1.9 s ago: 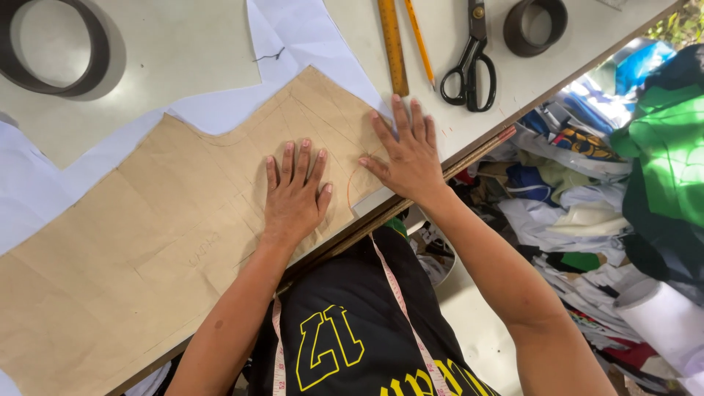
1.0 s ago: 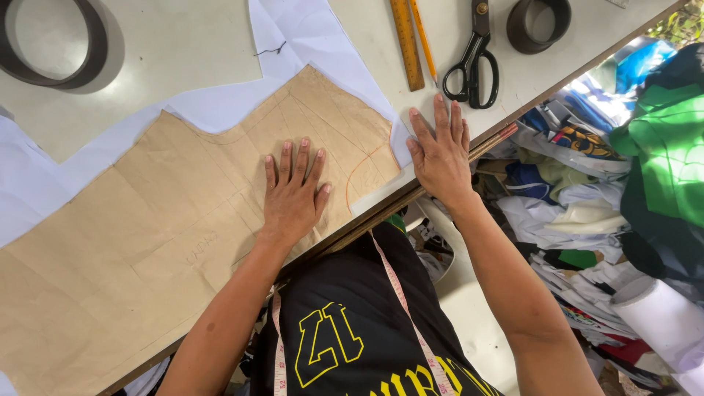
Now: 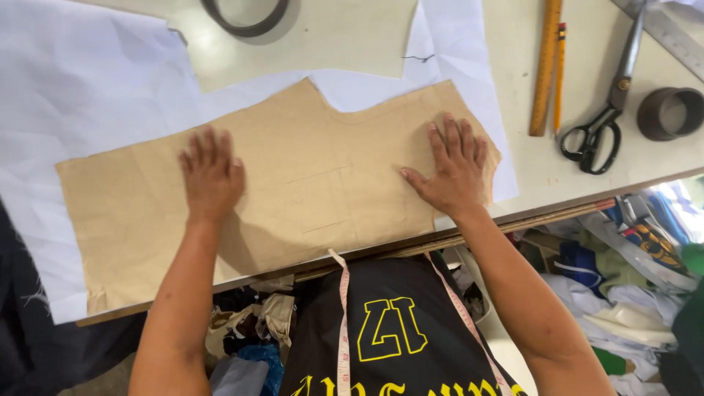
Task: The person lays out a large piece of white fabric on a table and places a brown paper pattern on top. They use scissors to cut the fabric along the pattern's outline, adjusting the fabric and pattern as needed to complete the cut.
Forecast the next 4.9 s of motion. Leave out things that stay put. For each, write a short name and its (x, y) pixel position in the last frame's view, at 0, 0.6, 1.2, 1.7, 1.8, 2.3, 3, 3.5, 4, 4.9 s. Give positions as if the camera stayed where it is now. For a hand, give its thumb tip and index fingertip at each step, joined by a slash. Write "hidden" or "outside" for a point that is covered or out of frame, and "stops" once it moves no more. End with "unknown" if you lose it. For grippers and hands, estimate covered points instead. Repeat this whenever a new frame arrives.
large dark metal ring weight: (244, 6) (244, 6) (244, 6) outside outside (278, 167) (269, 201) stops
black-handled tailor's scissors: (617, 103) (617, 103) (617, 103) (617, 103) (617, 103) (617, 103) (617, 103) (617, 103) (623, 102) (518, 277)
left hand: (238, 163)/(225, 134) (366, 209)/(360, 177) (134, 177)/(102, 174) (222, 23)/(211, 13) (219, 26)/(211, 12) (246, 167)/(239, 151) (287, 210)/(280, 201) (406, 212)/(408, 182) (466, 197)/(475, 167) (483, 193)/(495, 158)
right hand: (403, 174)/(431, 126) (398, 171)/(428, 125) (405, 177)/(433, 128) (404, 171)/(433, 123) (404, 172)/(433, 124) (404, 171)/(434, 125) (409, 173)/(438, 128) (432, 167)/(452, 128) (583, 146)/(622, 115) (522, 321)/(500, 301)

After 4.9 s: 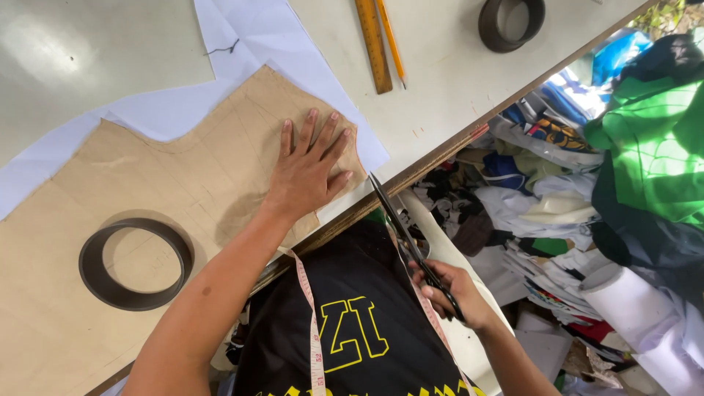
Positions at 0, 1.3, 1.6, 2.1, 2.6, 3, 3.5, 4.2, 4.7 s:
black-handled tailor's scissors: (411, 244) (380, 226) (365, 217) (350, 206) (386, 200) (425, 171) (419, 159) (407, 160) (402, 156)
left hand: (351, 172)/(349, 131) (352, 171)/(351, 130) (348, 166)/(348, 128) (340, 164)/(346, 126) (338, 166)/(340, 128) (308, 136)/(300, 109) (320, 112)/(275, 76) stops
right hand: (423, 289)/(410, 267) (364, 257)/(371, 246) (345, 251)/(354, 239) (328, 236)/(339, 230) (378, 225)/(374, 229) (448, 214)/(442, 205) (442, 197)/(433, 189) (419, 196)/(414, 180) (414, 194)/(410, 177)

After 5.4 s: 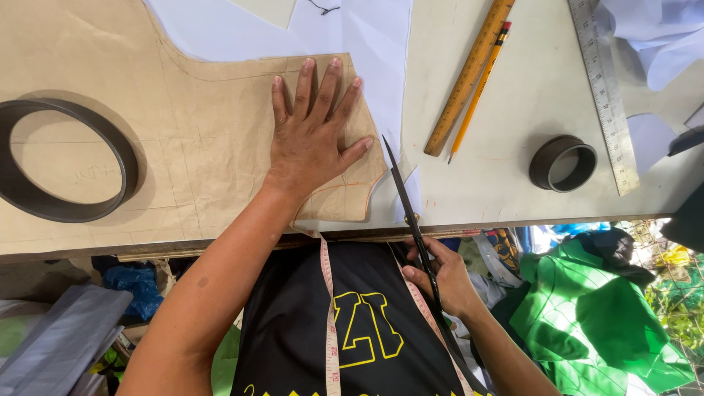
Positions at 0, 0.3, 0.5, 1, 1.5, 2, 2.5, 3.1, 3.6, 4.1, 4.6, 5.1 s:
black-handled tailor's scissors: (415, 227) (416, 229) (416, 228) (415, 226) (413, 225) (420, 238) (418, 230) (414, 223) (407, 206) (401, 186) (398, 173) (392, 160)
left hand: (374, 137)/(360, 79) (375, 137)/(359, 78) (375, 136)/(359, 80) (375, 137)/(359, 79) (374, 136)/(359, 78) (362, 125)/(358, 78) (342, 119)/(346, 74) (345, 117)/(347, 72) (346, 115)/(348, 70) (348, 120)/(347, 73) (348, 119)/(349, 70) (342, 118)/(344, 68)
right hand: (403, 268)/(405, 243) (407, 270)/(407, 244) (408, 271)/(408, 246) (405, 266)/(406, 242) (404, 268)/(406, 241) (416, 277)/(410, 252) (415, 277)/(411, 252) (404, 258)/(406, 250) (396, 243)/(399, 228) (390, 227)/(394, 210) (386, 217)/(391, 201) (379, 200)/(384, 191)

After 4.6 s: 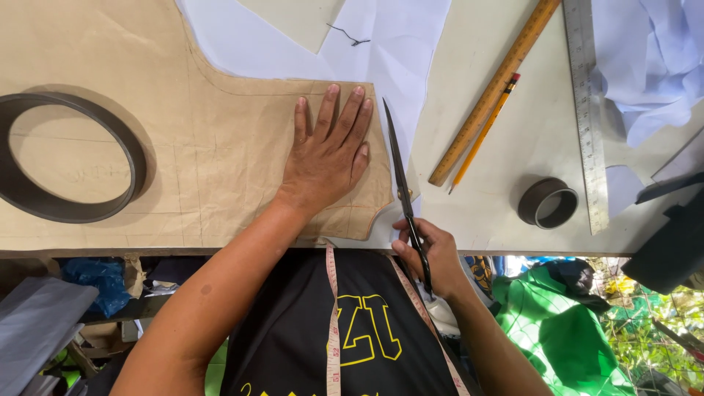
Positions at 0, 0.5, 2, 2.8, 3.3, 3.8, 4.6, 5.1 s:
black-handled tailor's scissors: (405, 201) (399, 188) (477, 81) (472, 77) (444, 76) (420, 72) (490, 89) (465, 104)
left hand: (366, 147)/(373, 103) (362, 147)/(369, 102) (366, 134)/(361, 106) (357, 132)/(357, 103) (355, 131)/(356, 105) (368, 138)/(364, 104) (363, 136)/(360, 108) (374, 134)/(372, 106)
right hand: (391, 242)/(395, 226) (386, 226)/(390, 217) (511, 122)/(491, 102) (505, 112)/(495, 102) (474, 112)/(468, 100) (456, 109)/(451, 94) (522, 132)/(510, 116) (489, 151)/(479, 116)

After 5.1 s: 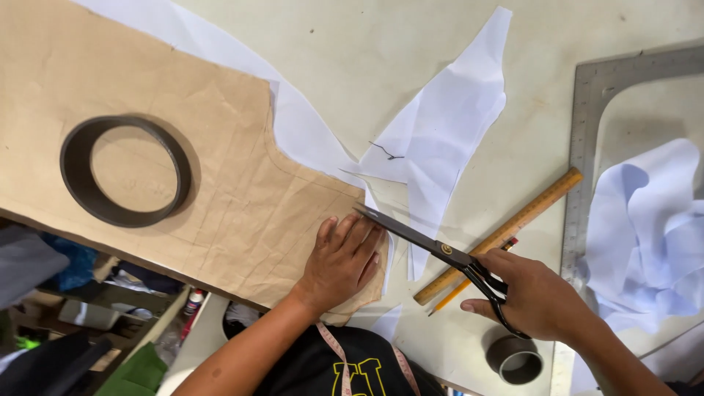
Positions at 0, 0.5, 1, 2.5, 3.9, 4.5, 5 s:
black-handled tailor's scissors: (456, 259) (444, 267) (431, 265) (512, 292) (496, 289) stops
brown paper pattern: (148, 154) (148, 154) (148, 154) (148, 154) (137, 181) (136, 152) (134, 156)
left hand: (375, 252)/(382, 229) (345, 269)/(349, 251) (357, 275)/(358, 252) (380, 267)/(378, 251) (338, 350)/(332, 319) (230, 268)/(239, 260) (309, 283)/(312, 269)
right hand: (465, 305)/(467, 269) (457, 313)/(466, 277) (446, 308)/(458, 277) (494, 338)/(537, 302) (382, 272)/(393, 254) (386, 214)/(403, 199) (338, 242)/(348, 231)

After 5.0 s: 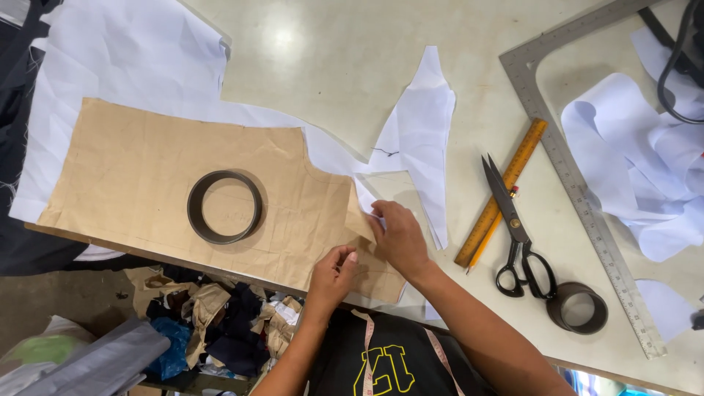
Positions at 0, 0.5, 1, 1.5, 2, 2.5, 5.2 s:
large dark metal ring weight: (224, 207) (224, 207) (224, 207) (224, 207) (224, 207) (225, 207) (330, 75)
brown paper pattern: (227, 194) (226, 196) (226, 196) (233, 201) (231, 205) (225, 196) (196, 184)
large white fabric: (327, 153) (322, 152) (322, 152) (326, 154) (325, 154) (327, 152) (277, 138)
left hand: (354, 254)/(356, 249) (336, 260)/(340, 259) (335, 257)/(340, 253) (309, 261)/(315, 256) (190, 218)/(170, 213) (197, 199)/(196, 190) outside
right hand: (369, 219)/(373, 208) (356, 234)/(362, 221) (354, 238)/(358, 223) (419, 213)/(430, 197) (407, 222)/(408, 215) (407, 225)/(417, 217) (347, 228)/(354, 230)

